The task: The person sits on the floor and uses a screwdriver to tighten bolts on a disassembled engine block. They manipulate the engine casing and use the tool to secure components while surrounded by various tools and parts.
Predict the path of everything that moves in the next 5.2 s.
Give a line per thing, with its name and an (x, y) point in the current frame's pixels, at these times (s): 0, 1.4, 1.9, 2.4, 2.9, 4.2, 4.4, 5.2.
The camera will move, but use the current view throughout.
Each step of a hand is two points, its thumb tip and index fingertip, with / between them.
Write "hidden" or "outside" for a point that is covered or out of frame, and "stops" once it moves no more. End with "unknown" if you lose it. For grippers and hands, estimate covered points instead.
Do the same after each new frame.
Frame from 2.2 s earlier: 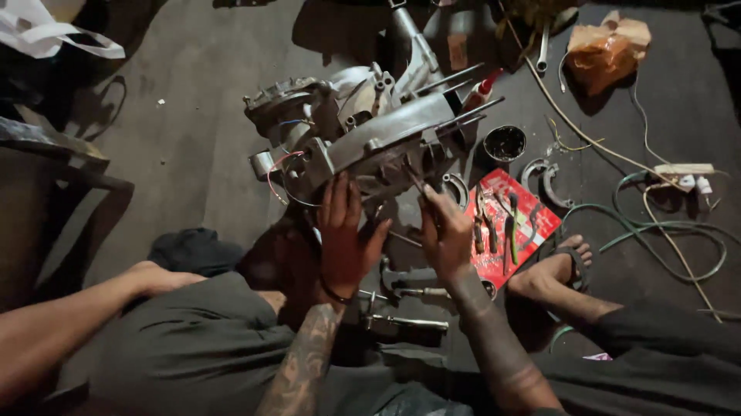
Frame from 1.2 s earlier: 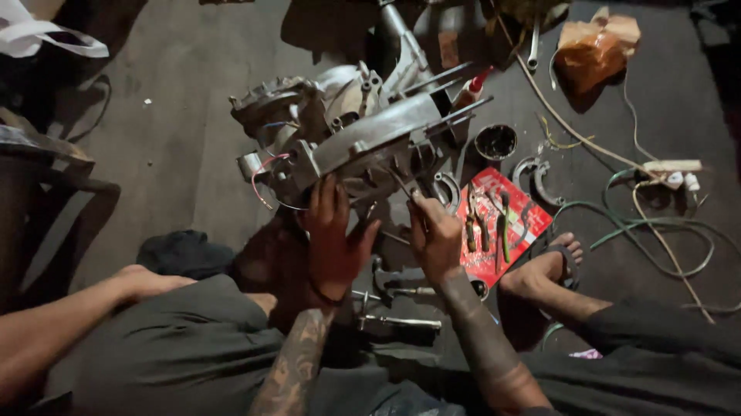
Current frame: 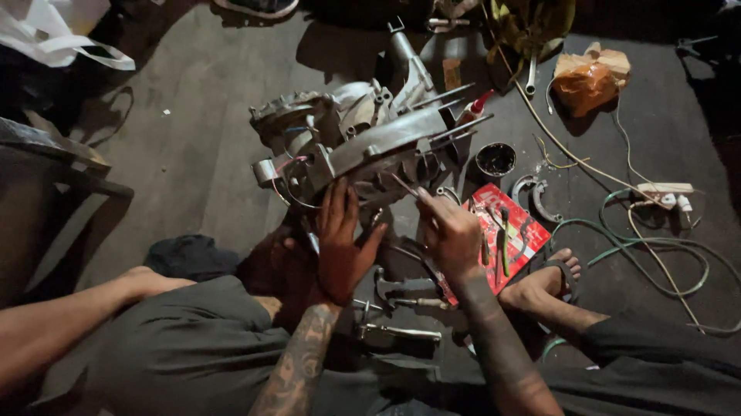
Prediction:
thin metal screwdriver: (419, 196) (423, 202) (428, 196) (431, 188) (429, 191) (410, 247) (407, 249) (409, 221)
left hand: (383, 225)/(357, 190) (383, 226)/(355, 192) (378, 217)/(350, 189) (400, 197)/(365, 167) (400, 200)/(369, 177) (398, 245)/(394, 237) (396, 240)/(399, 235) (401, 219)/(403, 212)
right hand: (424, 213)/(419, 195) (426, 210)/(423, 199) (430, 205)/(424, 199) (435, 194)/(438, 197) (440, 199)/(440, 201) (428, 276)/(411, 251) (415, 281)/(406, 250) (436, 283)/(425, 232)

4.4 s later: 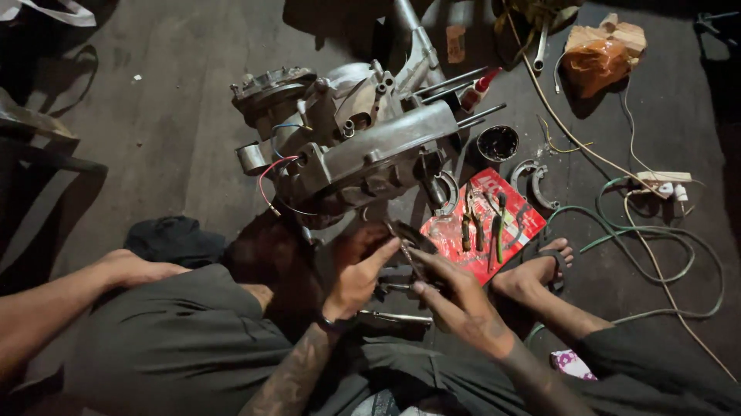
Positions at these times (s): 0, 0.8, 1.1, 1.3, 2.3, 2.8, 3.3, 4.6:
thin metal screwdriver: (406, 251) (411, 223) stops
left hand: (395, 239)/(398, 233) (401, 218)/(403, 209) (402, 216)/(403, 210) (406, 215)/(403, 207) (400, 214)/(401, 204) (401, 214)/(398, 203) (404, 215)/(408, 213) (411, 223)/(418, 212)
right hand: (415, 287)/(405, 252) (437, 291)/(428, 238) (437, 280)/(423, 226) (442, 281)/(426, 225) (441, 278)/(423, 224) (438, 270)/(421, 217) (436, 274)/(422, 219) (439, 273)/(416, 228)

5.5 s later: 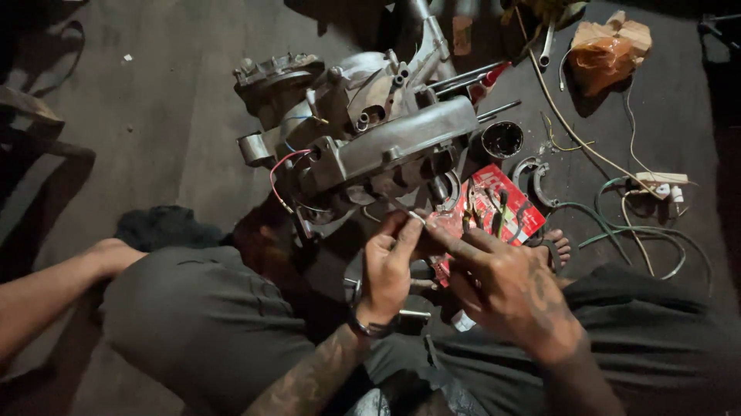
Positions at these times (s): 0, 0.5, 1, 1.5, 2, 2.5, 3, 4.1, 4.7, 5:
thin metal screwdriver: (419, 218) (418, 216) (425, 214) (423, 204) (434, 206) (418, 204) (420, 206) (443, 206) stops
left hand: (416, 221)/(427, 217) (414, 218)/(427, 214) (420, 216)/(433, 212) (421, 207)/(425, 199) (426, 211)/(431, 203) (419, 214)/(420, 203) (407, 204)/(414, 198) (436, 206)/(442, 197) stops
right hand: (446, 274)/(427, 221) (440, 268)/(423, 218) (444, 264)/(428, 215) (456, 244)/(431, 216) (471, 241)/(447, 215) (444, 235)/(425, 213) (440, 231)/(426, 214) (479, 229)/(460, 209) (483, 225)/(456, 215) (484, 232)/(451, 211)

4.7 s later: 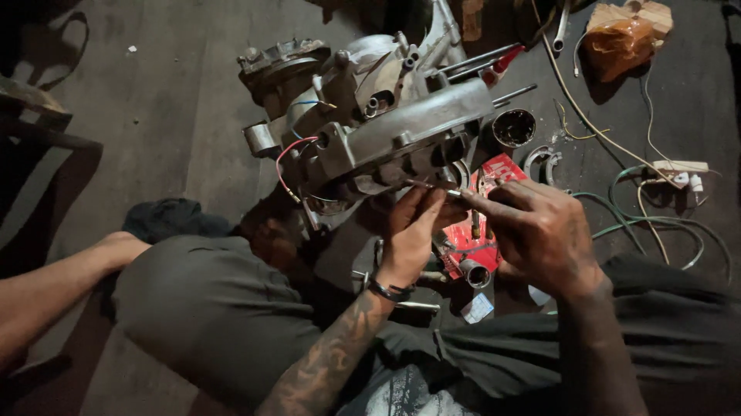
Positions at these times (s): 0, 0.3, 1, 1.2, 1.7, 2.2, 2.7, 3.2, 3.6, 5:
thin metal screwdriver: (449, 192) (450, 193) (449, 201) (451, 204) (443, 202) (445, 204) (442, 213) (428, 210) (429, 203) (410, 203)
left hand: (441, 194)/(446, 185) (444, 194)/(451, 188) (440, 208)/(450, 205) (444, 204)/(456, 207) (434, 201)/(441, 192) (434, 202)/(442, 192) (431, 212)/(438, 211) (437, 215)/(438, 220) (429, 208)/(436, 194) (411, 219)/(416, 200)
right hand: (496, 214)/(467, 203) (497, 221)/(463, 199) (490, 220)/(465, 208) (491, 226)/(467, 205) (488, 239)/(456, 202) (466, 241)/(455, 203) (478, 236)/(453, 213) (443, 254)/(436, 216) (445, 253)/(440, 209) (438, 265)/(420, 216)

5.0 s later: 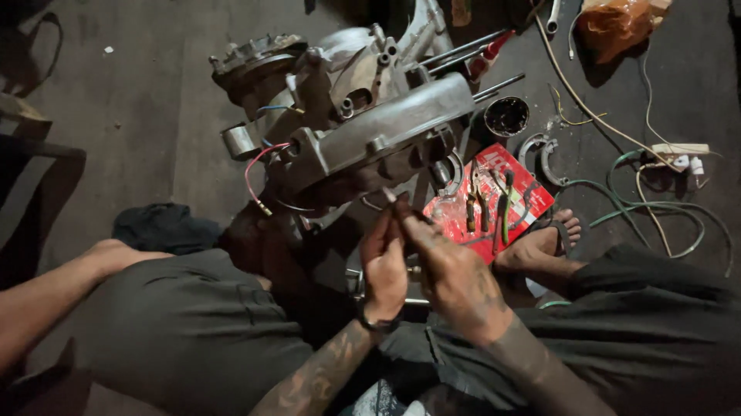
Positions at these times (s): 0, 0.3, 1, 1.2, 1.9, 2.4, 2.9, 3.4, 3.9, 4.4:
thin metal screwdriver: (396, 205) (402, 203) (390, 218) (393, 219) (404, 221) (394, 205) (396, 201) (404, 204) (394, 198) (395, 199)
left hand: (398, 220)/(403, 200) (410, 227)/(415, 204) (351, 214)/(320, 196) (339, 204)/(331, 192) (384, 212)/(339, 178) (390, 210)/(345, 178) (394, 212)/(346, 182) (396, 208)/(348, 179) (386, 201)/(344, 174) (392, 206)/(346, 179)
right hand: (426, 268)/(405, 218) (431, 271)/(410, 214) (415, 276)/(394, 245) (409, 277)/(397, 220) (430, 261)/(412, 213) (418, 237)/(386, 212) (427, 240)/(403, 210) (431, 234)/(408, 216) (428, 224)/(396, 209) (439, 238)/(386, 190)

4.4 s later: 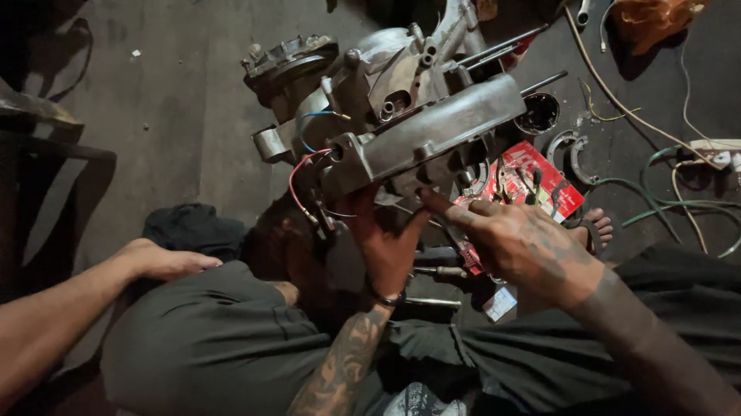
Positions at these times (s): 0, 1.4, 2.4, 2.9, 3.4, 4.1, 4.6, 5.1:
thin metal screwdriver: (434, 202) (471, 188) (503, 212) (500, 215) (478, 216) (460, 191) (455, 190) (437, 192)
left hand: (427, 209)/(381, 181) (430, 210)/(380, 176) (451, 217)/(415, 176) (439, 215)/(410, 183) (439, 220)/(395, 182) (406, 202)/(394, 180) stops
right hand: (478, 243)/(427, 193) (512, 237)/(483, 204) (532, 280)/(506, 210) (525, 273)/(502, 218) (504, 243)/(478, 208) (481, 217)/(472, 203) (484, 214)/(464, 193) (465, 223)/(440, 193)

